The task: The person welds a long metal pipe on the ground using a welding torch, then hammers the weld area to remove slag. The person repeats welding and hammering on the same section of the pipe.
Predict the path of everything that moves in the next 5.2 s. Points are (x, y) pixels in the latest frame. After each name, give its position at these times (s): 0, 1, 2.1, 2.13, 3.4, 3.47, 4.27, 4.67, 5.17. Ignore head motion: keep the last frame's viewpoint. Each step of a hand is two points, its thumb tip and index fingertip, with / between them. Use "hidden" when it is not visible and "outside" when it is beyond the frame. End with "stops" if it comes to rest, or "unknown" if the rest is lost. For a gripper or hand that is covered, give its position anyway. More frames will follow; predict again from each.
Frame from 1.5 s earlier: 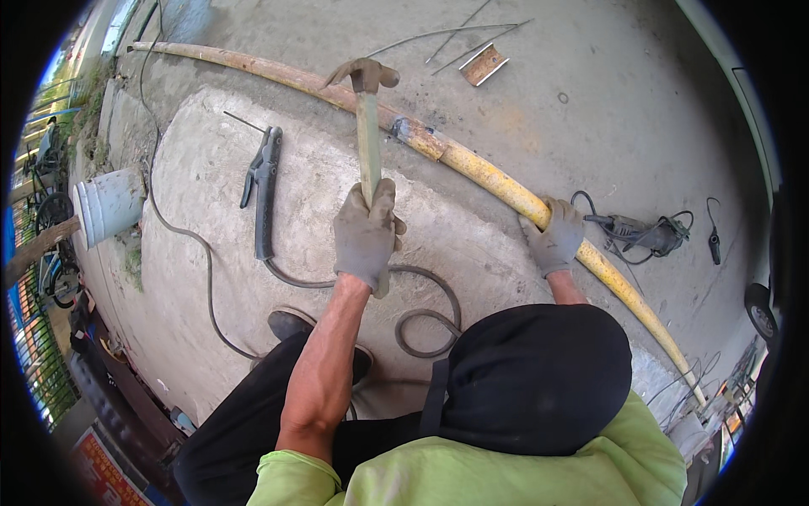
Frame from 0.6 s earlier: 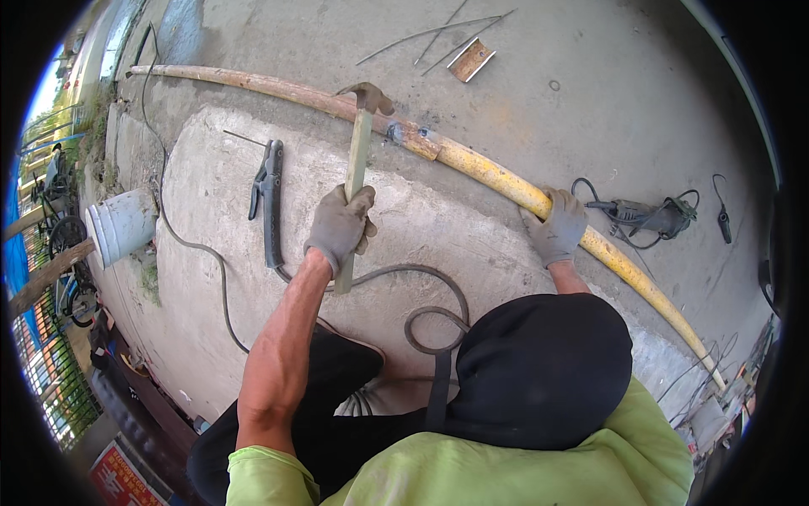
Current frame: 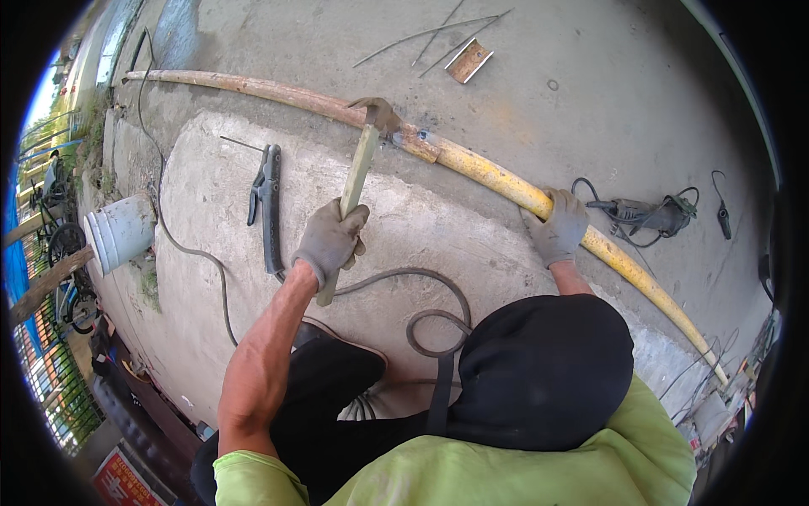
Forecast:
claw hammer with pale green handle: (358, 175) (402, 237) stops
black welding electrode holder: (269, 202) (268, 204) (310, 204) (314, 205) (323, 196) stops
left hand: (366, 214)/(358, 221) (283, 223)/(260, 210) (316, 202)/(320, 200) (318, 200)/(323, 201) (317, 176)/(341, 183) (313, 175)/(336, 182) (332, 198)/(317, 189) stops

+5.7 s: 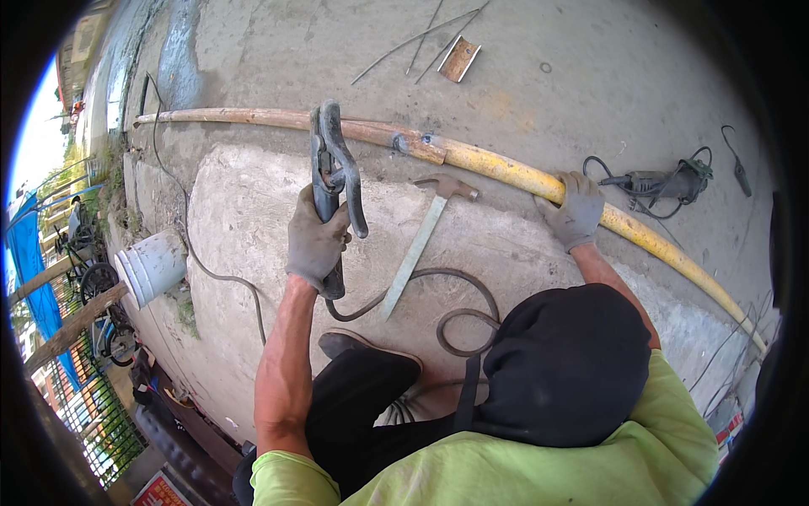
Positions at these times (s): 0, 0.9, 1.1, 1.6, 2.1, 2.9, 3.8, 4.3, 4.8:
black welding electrode holder: (327, 202) (331, 211) (352, 192) (348, 194) (338, 202) (314, 226) stops
long yellow rusty metal pipe: (422, 147) (419, 148) (434, 141) (431, 142) (432, 144) (442, 149) (181, 117) stops
left hand: (349, 207)/(328, 190) (348, 215)/(329, 202) (366, 204)/(345, 189) (366, 208)/(346, 191) (355, 212)/(344, 199) (253, 211)/(252, 207) (275, 473)/(287, 473) (190, 367)/(204, 373) (108, 211)/(119, 214)
right hand: (543, 198)/(558, 175) (542, 199)/(556, 174) (552, 198)/(567, 173) (551, 194)/(563, 167) (550, 197)/(564, 171) (552, 200)/(563, 172) (455, 113)/(505, 99) outside unknown

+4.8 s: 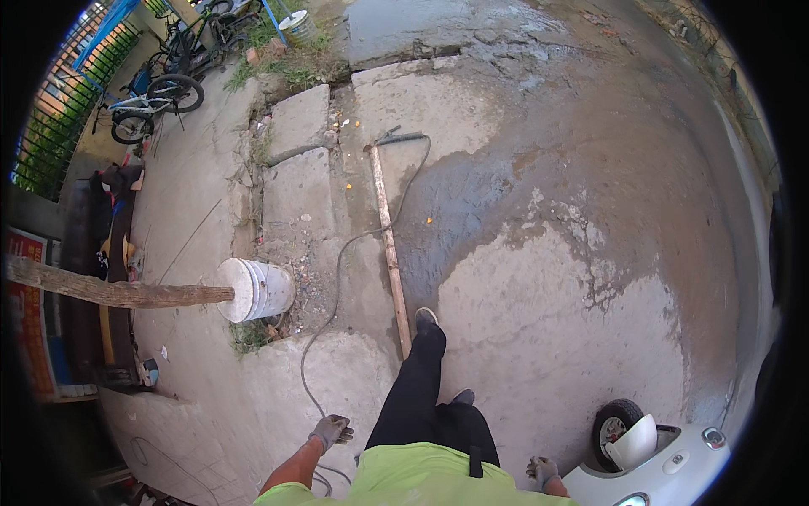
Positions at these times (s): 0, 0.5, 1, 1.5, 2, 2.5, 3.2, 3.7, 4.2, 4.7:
black welding ground clamp: (398, 138) (398, 138) (398, 138) (398, 138) (398, 138) (398, 138) (399, 142) (385, 125) (385, 126) (388, 135)
left hand: (346, 421)/(347, 422) (347, 338)/(351, 340) (358, 301)/(361, 305) (408, 228)/(411, 236) (378, 124)/(383, 127) (408, 98)/(416, 100) (394, 103)/(401, 103) (393, 117)/(400, 121) (383, 127)/(392, 129) (382, 144)/(391, 140)
right hand: (532, 457)/(531, 458) (590, 404)/(589, 407) (608, 327)/(609, 335) (497, 85)/(499, 90) (405, 88)/(408, 91) (399, 118)/(400, 119) (400, 137)/(399, 135) (391, 122)/(394, 122) (387, 119)/(391, 123) (380, 132)/(392, 140)

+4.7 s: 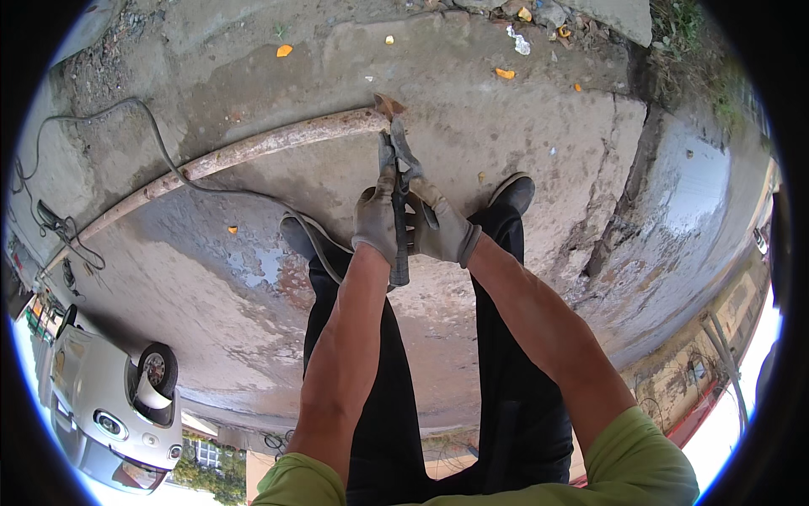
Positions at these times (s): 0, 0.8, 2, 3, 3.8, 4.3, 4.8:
black welding ground clamp: (397, 202) (410, 187) (426, 173) (409, 179) (404, 193) stops
left hand: (385, 169)/(398, 187) (397, 145)/(403, 165) (398, 151)/(406, 164) (400, 162)/(413, 168) (284, 324)/(293, 322) (290, 409)/(303, 402) (228, 407)/(241, 405)
right hand: (415, 181)/(389, 197) (424, 149)/(403, 167) (431, 132)/(408, 159) (411, 155)/(403, 165) (563, 202)/(556, 204) (632, 357)/(620, 351) (75, 118)/(151, 117)

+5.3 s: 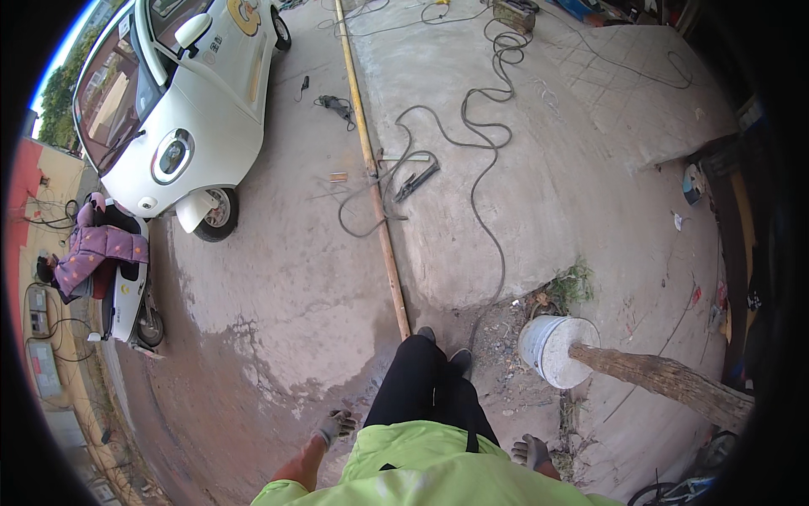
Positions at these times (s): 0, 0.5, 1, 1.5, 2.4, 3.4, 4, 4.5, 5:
black welding electrode holder: (417, 181) (417, 181) (417, 181) (417, 181) (417, 181) (417, 181) (417, 195) (427, 195) (392, 173)
left hand: (347, 412)/(351, 415) (368, 333)/(372, 338) (378, 209)/(385, 218) (445, 112)/(454, 120) (420, 79)/(427, 81) (428, 148)/(434, 153) (423, 186)/(429, 195) (426, 198)/(427, 204) (391, 164)/(393, 180)
right hand: (526, 436)/(521, 437) (565, 256)/(561, 264) (570, 139)/(571, 150) (461, 0)/(466, 7) (365, 4)/(370, 6) (348, 86)/(351, 89) (361, 132)/(357, 138) (367, 137)/(360, 142) (382, 154)/(379, 163)

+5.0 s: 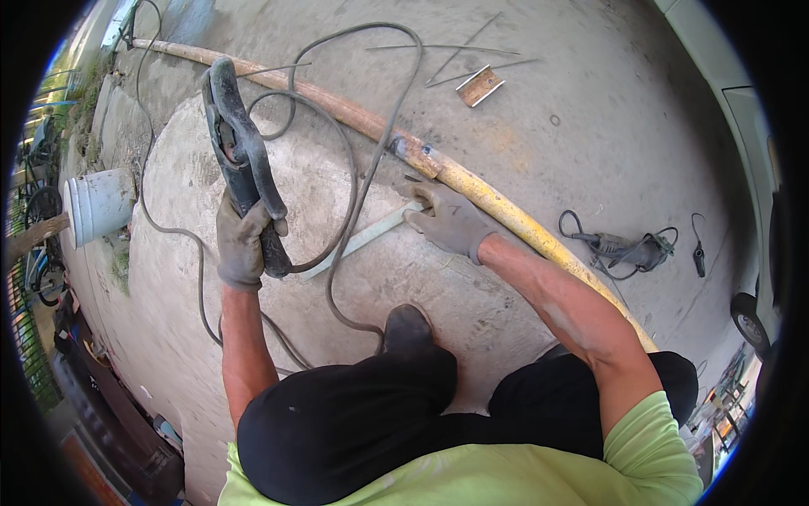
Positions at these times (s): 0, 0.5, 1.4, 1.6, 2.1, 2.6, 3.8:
black welding electrode holder: (245, 177) (166, 208) (331, 182) (332, 180) (329, 180) (305, 187) (307, 196)
left hand: (271, 198)/(263, 170) (214, 222)/(193, 192) (338, 216)/(324, 193) (342, 215)/(328, 194) (337, 211)/(325, 192) (304, 194)/(323, 187) (304, 201)/(328, 195)
right hand: (411, 215)/(416, 191) (286, 245)/(282, 213) (506, 229)/(518, 205) stops

